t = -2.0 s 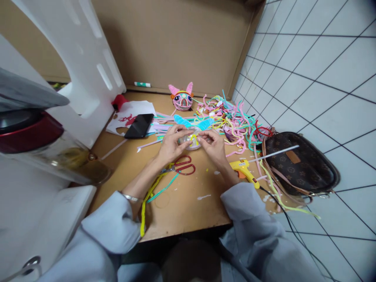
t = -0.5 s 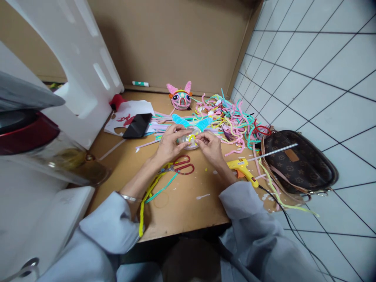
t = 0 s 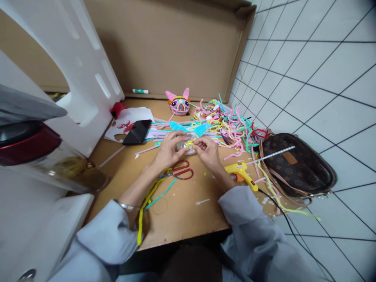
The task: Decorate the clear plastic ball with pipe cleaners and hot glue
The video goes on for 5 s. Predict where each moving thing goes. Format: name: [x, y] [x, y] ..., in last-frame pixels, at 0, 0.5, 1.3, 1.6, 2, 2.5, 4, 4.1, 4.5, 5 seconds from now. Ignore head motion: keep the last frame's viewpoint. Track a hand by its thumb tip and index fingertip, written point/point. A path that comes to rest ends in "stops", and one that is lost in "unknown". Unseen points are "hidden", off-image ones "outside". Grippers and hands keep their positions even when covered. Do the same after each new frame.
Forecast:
left hand: [190, 148]/[189, 139] [186, 149]/[188, 130] [186, 148]/[189, 140] [187, 148]/[190, 140] [188, 147]/[190, 139] [188, 148]/[190, 139] [173, 136]/[180, 134] [178, 138]/[181, 134] [190, 149]/[190, 139] [189, 149]/[190, 142]
right hand: [193, 147]/[194, 146] [190, 149]/[191, 141] [191, 148]/[193, 142] [191, 147]/[193, 142] [192, 147]/[191, 149] [193, 147]/[192, 149] [194, 146]/[189, 141] [194, 146]/[189, 141] [193, 146]/[189, 141] [193, 145]/[194, 139]

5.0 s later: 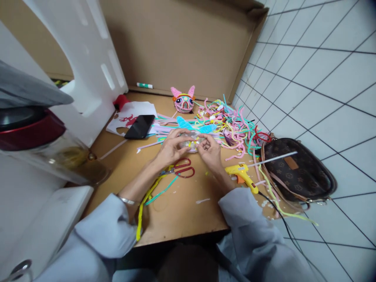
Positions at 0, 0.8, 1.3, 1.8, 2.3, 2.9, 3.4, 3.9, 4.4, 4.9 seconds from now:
right hand: [197, 144]/[198, 137] [206, 144]/[202, 141] [199, 148]/[197, 149] [198, 148]/[198, 149] [200, 147]/[193, 143] [197, 147]/[187, 148] [197, 147]/[187, 148] [199, 149]/[196, 146] [200, 149]/[194, 146] [200, 148]/[195, 149]

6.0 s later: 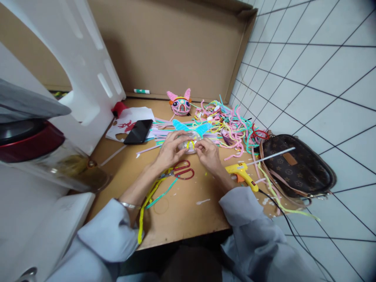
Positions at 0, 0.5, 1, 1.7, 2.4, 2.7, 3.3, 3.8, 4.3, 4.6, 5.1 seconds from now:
short yellow pipe cleaner piece: [189, 144] [189, 144] [190, 143] [190, 143] [192, 145] [191, 146] [191, 147] [192, 148] [192, 149] [191, 147] [188, 152]
yellow hot glue gun: [240, 170] [240, 170] [240, 170] [240, 170] [240, 170] [240, 170] [237, 170] [237, 170] [231, 150] [222, 144] [219, 144]
left hand: [190, 149]/[191, 140] [189, 149]/[192, 138] [189, 149]/[192, 138] [188, 149]/[192, 139] [190, 147]/[192, 141] [189, 146]/[190, 143] [190, 146]/[190, 145] [189, 147]/[191, 146] [190, 147]/[190, 145] [188, 147]/[188, 146] [190, 148]/[188, 148]
right hand: [197, 149]/[194, 151] [197, 149]/[193, 150] [197, 149]/[193, 150] [197, 149]/[193, 150] [196, 150]/[192, 151] [209, 153]/[207, 154] [241, 177]/[243, 173] [234, 175]/[242, 177] [224, 157]/[234, 155] [219, 150]/[227, 145] [217, 151]/[224, 146]

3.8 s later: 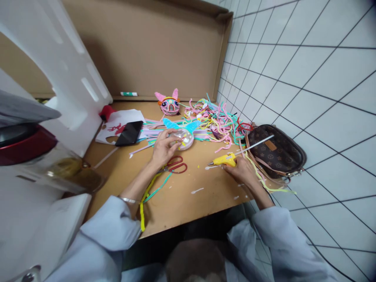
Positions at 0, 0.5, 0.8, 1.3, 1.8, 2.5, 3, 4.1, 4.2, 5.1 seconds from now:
yellow hot glue gun: [227, 160] [218, 142] [211, 137] [208, 138] [206, 138] [205, 136] [207, 136] [208, 137] stops
left hand: [180, 142]/[182, 141] [180, 142]/[181, 141] [179, 142]/[179, 142] [180, 143]/[179, 144] [180, 143]/[179, 144] [179, 145]/[179, 146] stops
right hand: [224, 165]/[232, 166] [212, 148]/[221, 146] [208, 143]/[215, 138] [207, 144]/[213, 139] [206, 145]/[210, 138] [208, 144]/[210, 138] [208, 142]/[212, 138] [205, 143]/[213, 140] stops

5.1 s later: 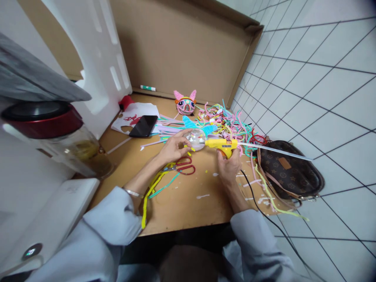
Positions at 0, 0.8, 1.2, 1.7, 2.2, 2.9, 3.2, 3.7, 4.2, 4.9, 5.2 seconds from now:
short yellow pipe cleaner piece: [192, 150] [188, 144] [191, 135] [194, 144] [195, 144] [195, 144] [195, 145] [195, 144] [196, 145] [191, 145] [193, 149]
yellow hot glue gun: [223, 145] [231, 146] [229, 146] [230, 149] [230, 149] [231, 149] [231, 149] [230, 149] [231, 149] [224, 166] [213, 165]
left hand: [190, 149]/[191, 149] [190, 143]/[186, 142] [190, 135]/[184, 134] [196, 151]/[195, 142] [196, 151]/[192, 145] [195, 152]/[194, 145] [195, 151]/[193, 145] [195, 150]/[194, 144] [198, 150]/[196, 143] [193, 142]/[192, 141] [194, 146]/[193, 137]
right hand: [220, 151]/[227, 149] [222, 151]/[229, 150] [219, 151]/[228, 150] [220, 153]/[229, 153] [219, 154]/[228, 151] [219, 154]/[229, 150] [219, 154]/[229, 151] [219, 154]/[228, 151] [219, 153]/[229, 151] [226, 170]/[231, 170] [207, 147]/[202, 150]

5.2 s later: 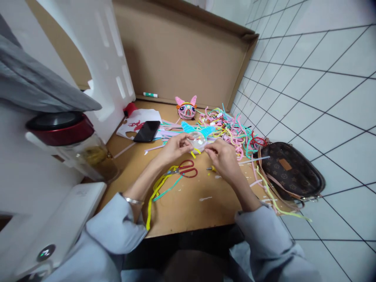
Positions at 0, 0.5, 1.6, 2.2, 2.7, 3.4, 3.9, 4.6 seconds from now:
short yellow pipe cleaner piece: [195, 152] [194, 149] [201, 143] [200, 144] stops
left hand: [195, 150]/[194, 141] [196, 147]/[193, 143] [194, 147]/[196, 142] [194, 148]/[194, 146] [195, 147]/[194, 148] [196, 149]/[194, 150] [198, 148]/[193, 149] [190, 148]/[191, 138]
right hand: [208, 150]/[204, 153] [198, 149]/[196, 152] [205, 144]/[205, 146] [204, 145]/[203, 146] [203, 144]/[203, 146] [202, 144]/[201, 147] stops

